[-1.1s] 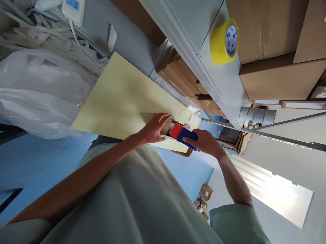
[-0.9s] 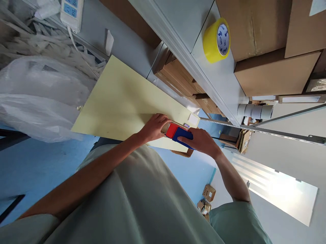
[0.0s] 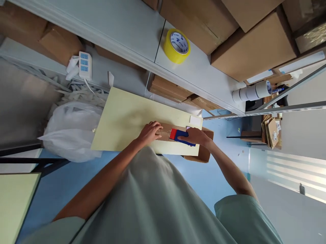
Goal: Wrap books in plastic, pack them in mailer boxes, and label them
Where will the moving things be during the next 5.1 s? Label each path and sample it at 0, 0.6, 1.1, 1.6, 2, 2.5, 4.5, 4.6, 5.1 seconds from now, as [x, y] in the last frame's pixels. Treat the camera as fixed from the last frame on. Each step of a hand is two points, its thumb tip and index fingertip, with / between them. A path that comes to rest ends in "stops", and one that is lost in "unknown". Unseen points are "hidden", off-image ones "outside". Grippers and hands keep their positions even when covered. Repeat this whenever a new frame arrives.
small brown cardboard mailer box: [165, 131] [167, 133] [167, 133] [170, 132] [169, 132] [169, 132] [157, 129] stops
orange and blue tape dispenser: [180, 136] [179, 136] [181, 135] [201, 137] [192, 136] [186, 136] [177, 139] [178, 141] [176, 143]
left hand: [161, 135]/[163, 129] [164, 138]/[167, 126] [170, 141]/[166, 126] [170, 143]/[168, 126] [168, 142]/[168, 127] [165, 142]/[170, 131] [153, 136]/[138, 128] [159, 135]/[146, 124] [171, 131]/[170, 123]
right hand: [176, 138]/[187, 140] [176, 138]/[180, 135] [180, 136]/[181, 134] [200, 139]/[204, 140] [192, 138]/[194, 136] [187, 138]/[187, 139] [176, 143]/[177, 142] [177, 145]/[181, 141] [175, 148]/[176, 144]

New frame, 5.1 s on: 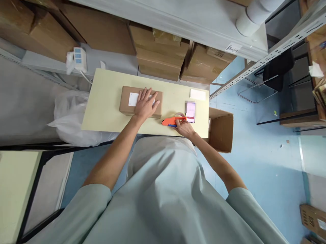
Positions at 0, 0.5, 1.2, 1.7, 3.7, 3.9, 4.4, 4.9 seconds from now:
small brown cardboard mailer box: [141, 102] [140, 102] [142, 102] [142, 100] [142, 106] [142, 106] [136, 107] [140, 106]
orange and blue tape dispenser: [173, 121] [173, 119] [155, 125] hidden hidden [163, 104] [163, 120] [158, 125]
left hand: [159, 102]/[158, 93] [159, 102]/[158, 92] [157, 107]/[159, 104] [155, 107]/[157, 105] [156, 106]/[156, 102] [157, 104]/[157, 101] [153, 103]/[150, 100] [156, 115]/[155, 110]
right hand: [173, 127]/[174, 123] [171, 124]/[173, 120] [158, 128]/[157, 126] unknown

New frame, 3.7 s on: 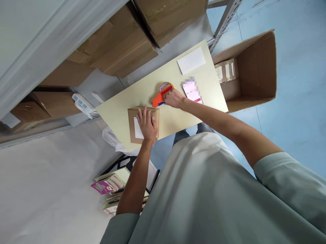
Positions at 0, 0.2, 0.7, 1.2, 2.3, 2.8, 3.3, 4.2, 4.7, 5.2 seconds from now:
small brown cardboard mailer box: [143, 125] [143, 126] [140, 129] [141, 126] [140, 127] [133, 133] [133, 133] [138, 131] [151, 127] [161, 123]
orange and blue tape dispenser: hidden [160, 99] [170, 116] [169, 123] hidden [155, 89] outside outside stops
left hand: [153, 117]/[152, 109] [152, 117]/[151, 108] [149, 117]/[145, 111] [159, 124]/[156, 117] [160, 124]/[158, 115] [149, 113]/[141, 99] unknown

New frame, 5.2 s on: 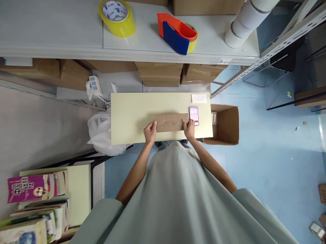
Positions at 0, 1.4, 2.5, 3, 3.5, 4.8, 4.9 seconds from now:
small brown cardboard mailer box: [171, 123] [170, 125] [167, 117] stops
white shipping label: [199, 98] [199, 98] [199, 98] [197, 97] [199, 97] [211, 97] [211, 99]
right hand: [183, 118]/[186, 118] [179, 124]/[185, 127] [205, 104]/[203, 104] [204, 100]/[202, 100] [203, 100]/[201, 100] [216, 100]/[214, 102] [216, 102]/[214, 105]

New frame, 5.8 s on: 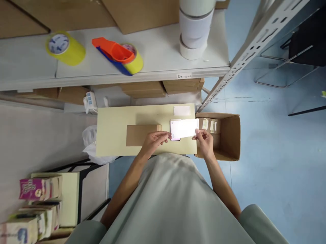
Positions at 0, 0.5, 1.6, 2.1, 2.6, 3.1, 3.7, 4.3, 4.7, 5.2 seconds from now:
white shipping label: [184, 128] [169, 133] [162, 135] [155, 141] [135, 147] [96, 157] [70, 168] [82, 164] [87, 166] [97, 153]
white label backing paper: hidden hidden hidden hidden hidden hidden hidden [31, 134] outside hidden
left hand: [168, 134]/[171, 136] [158, 146]/[160, 149] [156, 148]/[156, 151] [153, 149]/[155, 152] [141, 152]/[143, 155] [105, 164]/[109, 166] [76, 171]/[80, 173] [36, 139]/[38, 141] [32, 129]/[41, 128] [98, 158]/[102, 153]
right hand: [196, 129]/[196, 134] [183, 130]/[185, 134] [176, 131]/[179, 135] [166, 139]/[172, 143] [147, 152]/[147, 152] [100, 166]/[104, 167] [83, 171]/[84, 173] [83, 166]/[98, 167] [92, 168]/[106, 169] [105, 161]/[109, 162]

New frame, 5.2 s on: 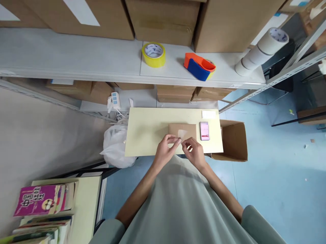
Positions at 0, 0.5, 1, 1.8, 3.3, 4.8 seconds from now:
white shipping label: [182, 135] [198, 137] [190, 135] [188, 140] [182, 133] [180, 132]
left hand: [181, 140]/[176, 138] [194, 139]/[187, 140] [185, 136]/[179, 138] [182, 143]/[177, 144] [175, 134]/[175, 136] [173, 135]/[174, 136]
right hand: [183, 143]/[183, 146] [191, 145]/[190, 146] [202, 137]/[200, 139] [198, 142]/[198, 146] [192, 134]/[191, 137] [175, 137]/[179, 138]

